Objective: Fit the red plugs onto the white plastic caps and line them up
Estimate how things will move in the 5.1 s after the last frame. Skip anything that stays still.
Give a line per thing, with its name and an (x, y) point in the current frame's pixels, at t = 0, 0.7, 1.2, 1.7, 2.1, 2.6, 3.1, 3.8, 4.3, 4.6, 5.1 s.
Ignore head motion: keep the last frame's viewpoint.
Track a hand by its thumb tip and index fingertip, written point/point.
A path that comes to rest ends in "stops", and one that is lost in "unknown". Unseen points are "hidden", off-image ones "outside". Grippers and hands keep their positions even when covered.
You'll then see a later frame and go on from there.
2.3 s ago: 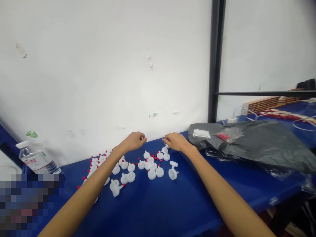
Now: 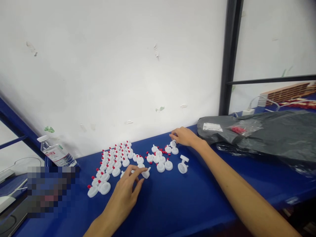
white plastic cap: (146, 174) (124, 177) stops
white plastic cap: hidden hidden hidden hidden hidden (93, 189) (97, 197) stops
handful of white caps: (103, 178) (103, 178) (105, 172) (108, 168) (109, 170) (102, 172) (110, 152) hidden hidden (158, 141) (157, 140)
left hand: (143, 179)/(149, 171) (111, 175)/(110, 162) (116, 169)/(116, 162) (116, 164)/(115, 167) (115, 161)/(106, 173) (110, 155)/(98, 169) (121, 136)/(113, 151) unknown
right hand: (171, 135)/(174, 139) (171, 137)/(174, 141) (171, 137)/(174, 141) (171, 137)/(174, 141) (170, 137)/(174, 142) (170, 137)/(173, 141) (168, 133)/(170, 138) (174, 125)/(175, 127) (165, 136)/(169, 138) (160, 140)/(162, 138) (159, 137)/(162, 139)

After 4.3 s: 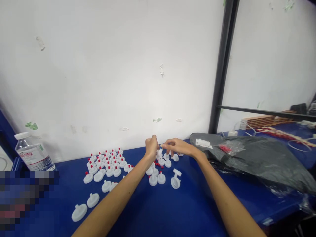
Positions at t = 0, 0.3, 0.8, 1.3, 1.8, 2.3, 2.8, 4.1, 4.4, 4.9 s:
white plastic cap: hidden hidden hidden hidden (167, 169) (166, 168) (167, 154) (185, 157) (187, 160) (187, 160)
right hand: (163, 148)/(165, 150) (157, 152)/(159, 149) (158, 149)/(159, 150) (166, 153)/(165, 150) (175, 166)/(173, 159) (167, 170)/(165, 166) (165, 154)/(166, 155) (188, 158)/(189, 157) (184, 151)/(185, 151) (182, 141)/(183, 143)

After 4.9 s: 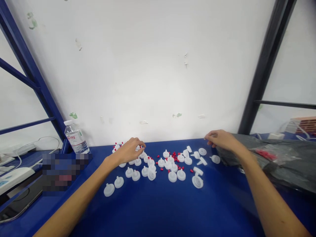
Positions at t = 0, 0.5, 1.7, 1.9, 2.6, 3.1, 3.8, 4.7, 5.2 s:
handful of white caps: hidden (137, 151) (136, 156) (134, 147) (183, 137) (180, 136) (183, 140) (186, 136) (187, 135)
left hand: (145, 149)/(146, 149) (145, 153)/(143, 151) (145, 149)/(135, 156) (142, 138)/(133, 147) (183, 124)/(185, 135) (172, 127)/(178, 136) (174, 130)/(181, 134) (180, 130)/(184, 135) (182, 134)/(183, 142)
right hand: (206, 137)/(205, 140) (203, 138)/(203, 141) (202, 139)/(201, 141) (201, 136)/(200, 138) (185, 127)/(181, 131) (182, 131)/(180, 132) (187, 129)/(182, 133) (191, 127)/(186, 134) (191, 127)/(186, 133)

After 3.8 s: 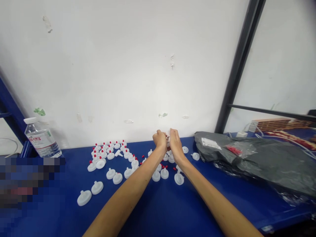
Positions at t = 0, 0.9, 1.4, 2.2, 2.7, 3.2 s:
handful of white caps: (168, 140) (170, 136) (171, 135) stops
left hand: (160, 130)/(166, 134) (165, 131)/(169, 135) (167, 135)/(168, 142) (167, 145)/(167, 149) (169, 134)/(170, 140) (171, 129)/(166, 134)
right hand: (172, 129)/(167, 133) (175, 128)/(171, 134) (175, 127)/(170, 133) (175, 127)/(171, 134) (175, 127)/(171, 134) (176, 126)/(174, 131)

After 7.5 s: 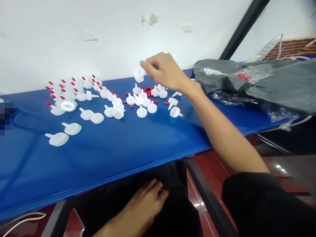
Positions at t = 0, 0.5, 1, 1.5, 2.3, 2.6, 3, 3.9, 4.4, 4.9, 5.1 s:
white plastic cap: (139, 74) (141, 73) (158, 89) (153, 90) hidden hidden hidden hidden hidden hidden hidden
white plastic cap: hidden hidden hidden hidden (101, 93) (102, 90) (101, 70) hidden hidden hidden hidden
white plastic cap: hidden hidden hidden hidden hidden hidden hidden (153, 89) (155, 93) (157, 94) (157, 86)
white plastic cap: hidden hidden hidden hidden hidden hidden hidden hidden (94, 92) (95, 87) (97, 79)
left hand: (152, 209)/(170, 193) (152, 199)/(163, 195) (166, 173)/(175, 173) (81, 83)/(87, 83) (104, 79)/(101, 83) (105, 81)/(102, 90) (103, 54)/(97, 77) (122, 66)/(132, 72) (93, 85)/(95, 91) (96, 85)/(94, 89) (98, 75)/(96, 79)
right hand: (143, 62)/(157, 76) (145, 60)/(159, 74) (157, 83)/(172, 81) (149, 80)/(168, 83) (146, 72)/(162, 82) (145, 71)/(162, 82) (146, 65)/(162, 78) (152, 91)/(152, 87) (154, 99)/(153, 93) (153, 96)/(153, 92) (150, 92)/(152, 91)

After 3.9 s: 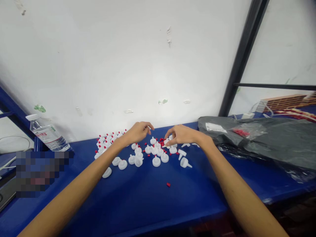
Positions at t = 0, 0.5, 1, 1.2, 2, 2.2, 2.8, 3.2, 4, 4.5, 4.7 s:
white plastic cap: (167, 142) (169, 145) (170, 145) (170, 140) (174, 131) (176, 134) (175, 135) hidden hidden hidden hidden
white plastic cap: hidden (127, 142) (128, 139) (131, 135) hidden hidden (125, 137) stops
white plastic cap: hidden hidden hidden hidden hidden hidden (106, 153) (106, 153) (106, 153) (112, 159) (112, 159)
left hand: (148, 129)/(153, 131) (127, 138)/(128, 142) (129, 138)/(127, 140) (132, 133)/(130, 135) (154, 132)/(152, 135) (151, 139)/(150, 140) (138, 130)/(136, 131) unknown
right hand: (166, 146)/(167, 140) (168, 151)/(167, 144) (168, 148)/(168, 144) (165, 145)/(167, 143) (171, 135)/(172, 130) (176, 139)/(177, 135) (179, 144)/(178, 139) (174, 134)/(174, 135) stops

